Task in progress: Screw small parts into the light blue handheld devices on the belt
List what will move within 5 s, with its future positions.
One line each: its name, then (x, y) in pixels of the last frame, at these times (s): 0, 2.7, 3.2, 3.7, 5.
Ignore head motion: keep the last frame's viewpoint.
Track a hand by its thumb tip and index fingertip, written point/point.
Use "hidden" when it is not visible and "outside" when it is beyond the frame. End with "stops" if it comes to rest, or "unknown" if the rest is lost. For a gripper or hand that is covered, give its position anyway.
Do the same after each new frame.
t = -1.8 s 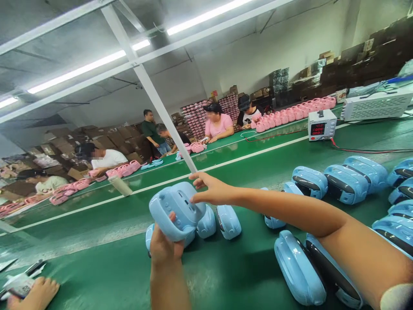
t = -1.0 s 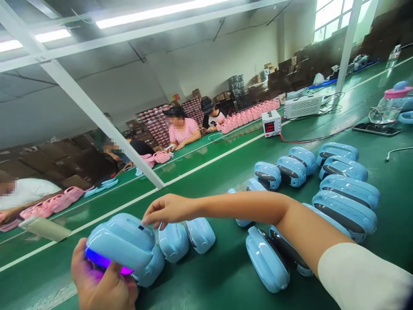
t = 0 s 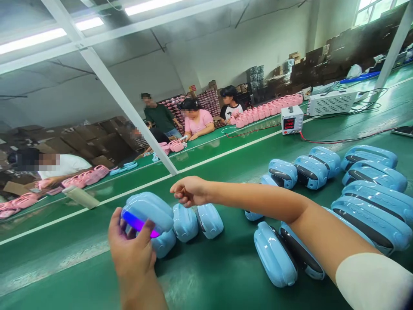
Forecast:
light blue handheld device: (148, 214) (207, 186) stops
light blue handheld device: hidden hidden (135, 226) (130, 222) (229, 179)
right hand: (171, 193)/(174, 191) (158, 211)/(159, 202) (157, 210)/(162, 211) (179, 195)/(182, 192) (211, 176)/(215, 172)

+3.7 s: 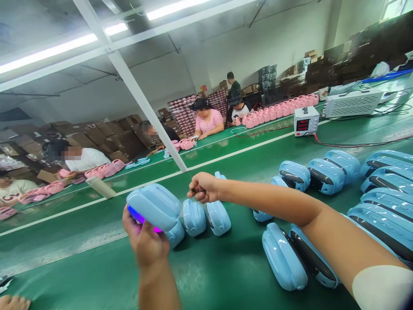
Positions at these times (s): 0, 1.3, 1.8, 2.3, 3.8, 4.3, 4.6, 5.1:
light blue handheld device: (153, 208) (239, 177) stops
light blue handheld device: (174, 234) (170, 229) (153, 211) (173, 205) (167, 200) (182, 193) (185, 192) (236, 156)
left hand: (155, 209)/(135, 201) (171, 223)/(164, 228) (139, 212)/(147, 204) (166, 208)/(166, 193) (161, 206)/(141, 200) (171, 204)/(146, 195) (170, 208)/(143, 199) (170, 203)/(166, 200)
right hand: (191, 189)/(194, 186) (221, 174)/(225, 170) (177, 194)/(178, 176) (176, 204)/(172, 180) unknown

